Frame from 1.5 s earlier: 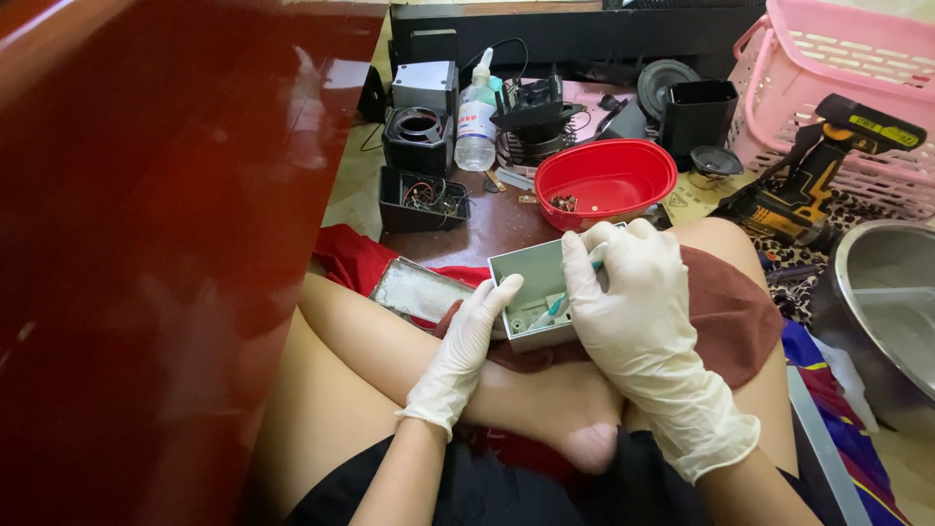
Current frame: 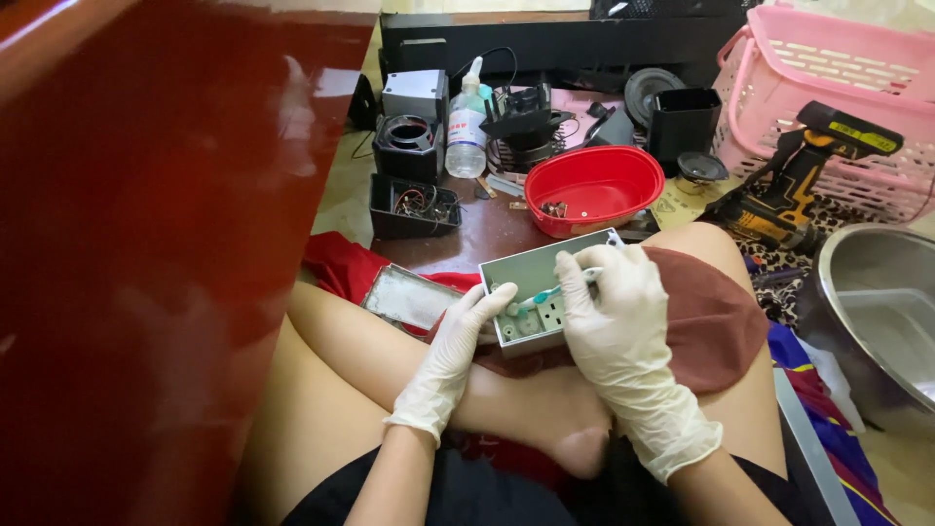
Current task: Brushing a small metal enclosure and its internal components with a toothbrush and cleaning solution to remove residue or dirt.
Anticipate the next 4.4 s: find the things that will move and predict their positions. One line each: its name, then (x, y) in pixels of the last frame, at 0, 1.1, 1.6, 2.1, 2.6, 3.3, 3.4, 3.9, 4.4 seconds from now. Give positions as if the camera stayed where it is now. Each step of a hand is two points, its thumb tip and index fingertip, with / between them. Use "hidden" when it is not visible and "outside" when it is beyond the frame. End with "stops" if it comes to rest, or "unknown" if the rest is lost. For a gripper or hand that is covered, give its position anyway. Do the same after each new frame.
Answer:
right hand: (559, 255)/(569, 275) (569, 242)/(575, 271) (565, 246)/(571, 274) (555, 254)/(568, 285) (566, 247)/(574, 284) (531, 277)/(553, 276) (533, 275)/(551, 276) (535, 250)/(539, 254) (534, 257)/(537, 263)

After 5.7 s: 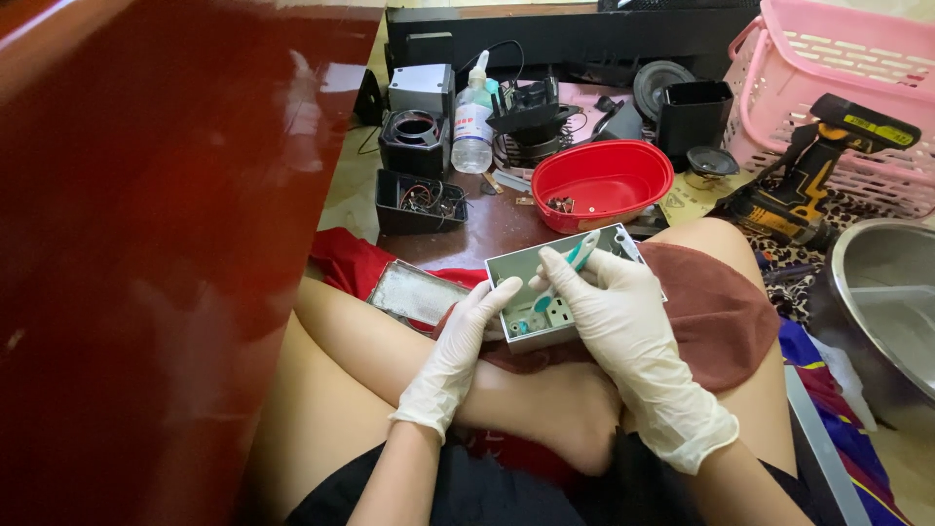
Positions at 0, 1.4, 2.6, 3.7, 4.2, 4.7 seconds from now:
right hand: (539, 258)/(539, 267) (539, 250)/(540, 259) (527, 263)/(534, 294) stops

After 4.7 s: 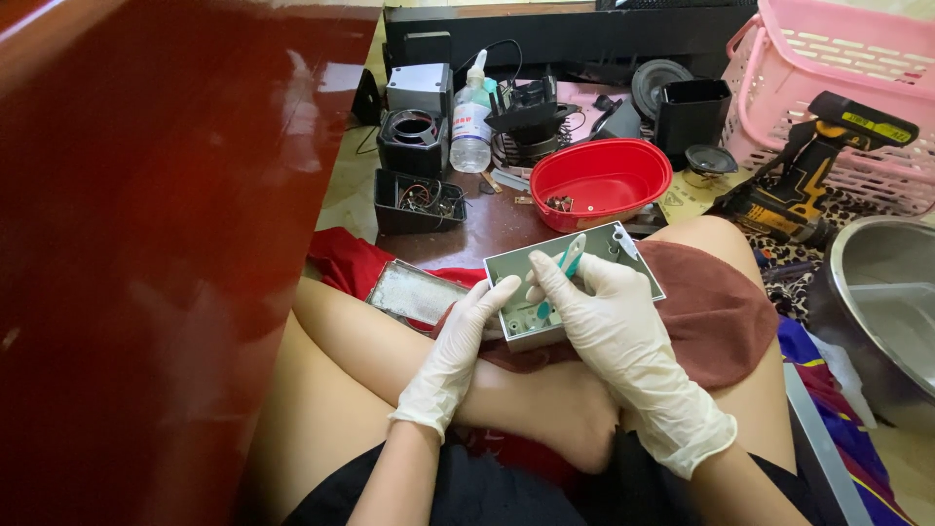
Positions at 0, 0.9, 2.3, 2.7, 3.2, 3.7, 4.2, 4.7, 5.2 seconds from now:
teal and white toothbrush: (555, 286) (567, 271) (563, 273) (562, 278) (561, 272) (563, 273) (560, 270) stops
right hand: (526, 258)/(531, 290) (538, 246)/(543, 260) (556, 234)/(541, 263) (552, 241)/(539, 270) (545, 243)/(537, 273) (555, 233)/(537, 271) (543, 231)/(534, 274) (527, 252)/(531, 287) (529, 247)/(535, 286)

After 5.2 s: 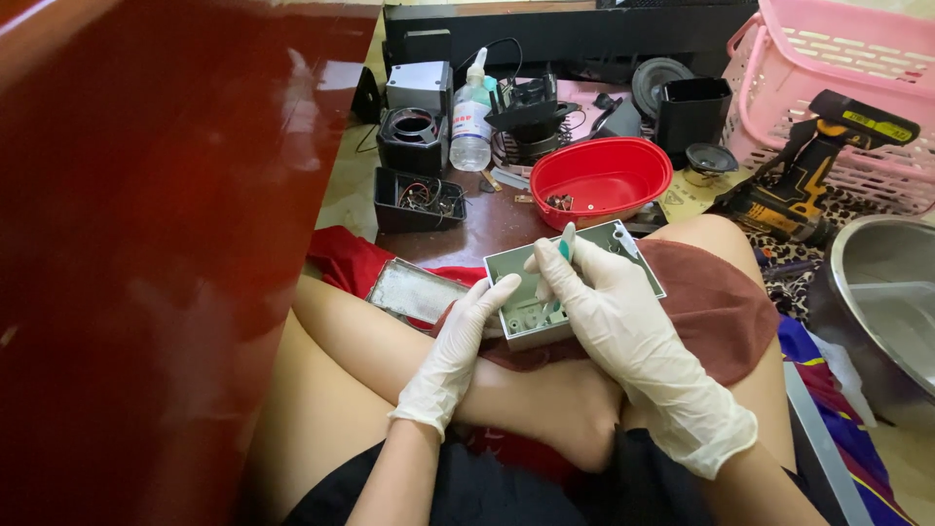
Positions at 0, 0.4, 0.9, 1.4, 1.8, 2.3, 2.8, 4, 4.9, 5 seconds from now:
teal and white toothbrush: (557, 276) (571, 278) (591, 263) (585, 267) (576, 272) (575, 266) (572, 276) (573, 274) (594, 265) (601, 259)
right hand: (531, 249)/(537, 288) (552, 241)/(546, 277) (573, 227)/(559, 259) (572, 227)/(550, 258) (565, 232)/(544, 267) (563, 223)/(540, 268) (555, 240)/(541, 286) (556, 236)/(542, 278) (581, 224)/(559, 265) (587, 218)/(562, 257)

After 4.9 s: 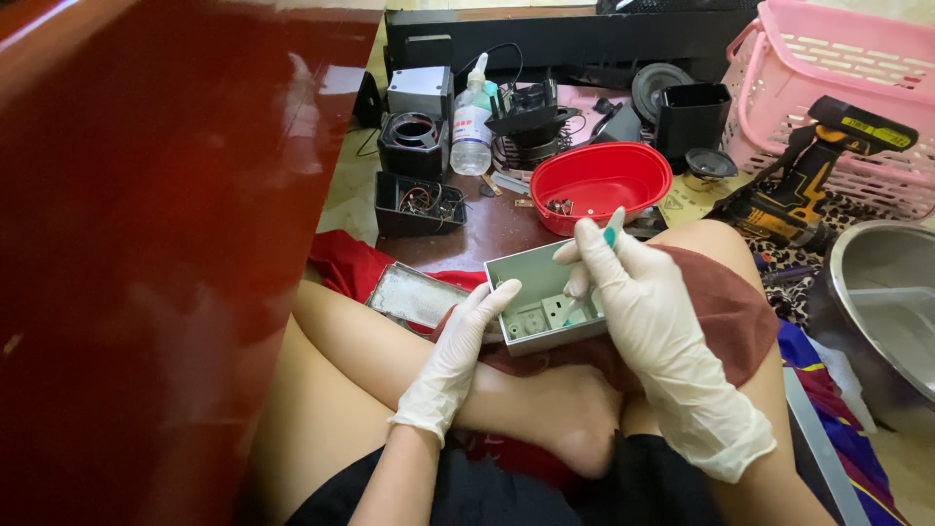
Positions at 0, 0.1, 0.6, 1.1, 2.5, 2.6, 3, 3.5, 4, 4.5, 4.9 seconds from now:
teal and white toothbrush: (593, 267) (600, 261) (591, 267) (597, 260) (565, 280) (562, 282) (568, 280) (568, 280) (572, 277) stops
right hand: (580, 227)/(558, 268) (586, 221)/(561, 260) (578, 228)/(555, 267) (593, 220)/(563, 255) (545, 243)/(537, 302) (543, 248)/(536, 307) (547, 249)/(537, 304) (549, 246)/(542, 301) (548, 245)/(539, 298) (555, 241)/(542, 291) (555, 241)/(545, 295)

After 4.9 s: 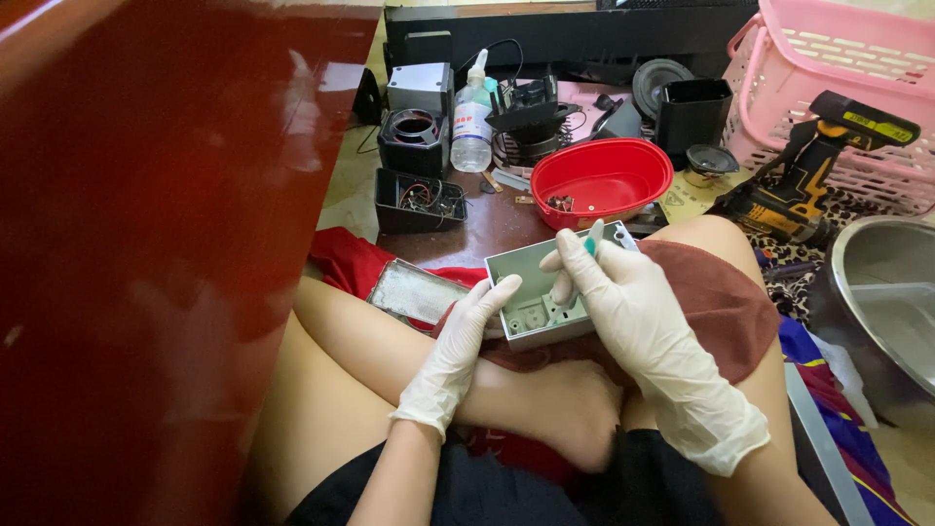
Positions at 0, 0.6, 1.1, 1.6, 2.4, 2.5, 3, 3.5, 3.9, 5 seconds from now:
gray rectangular open enclosure: (567, 285) (567, 286) (567, 289) (569, 288) (577, 280) (575, 274) stops
teal and white toothbrush: (579, 270) (602, 262) (626, 265) (630, 267) (631, 273) (626, 270) (631, 270) (610, 278) stops
left hand: (522, 277)/(517, 268) (522, 276)/(517, 267) (506, 286)/(525, 282) (511, 283)/(521, 278) (510, 330)/(501, 264) (516, 338)/(498, 262) stops
right hand: (556, 238)/(546, 292) (602, 210)/(577, 237) (646, 224)/(640, 208) (650, 224)/(653, 202) (653, 253)/(648, 227) (656, 251)/(639, 230) (656, 255)/(650, 235) (651, 265)/(658, 242) (651, 269)/(664, 250) (647, 270)/(655, 260)

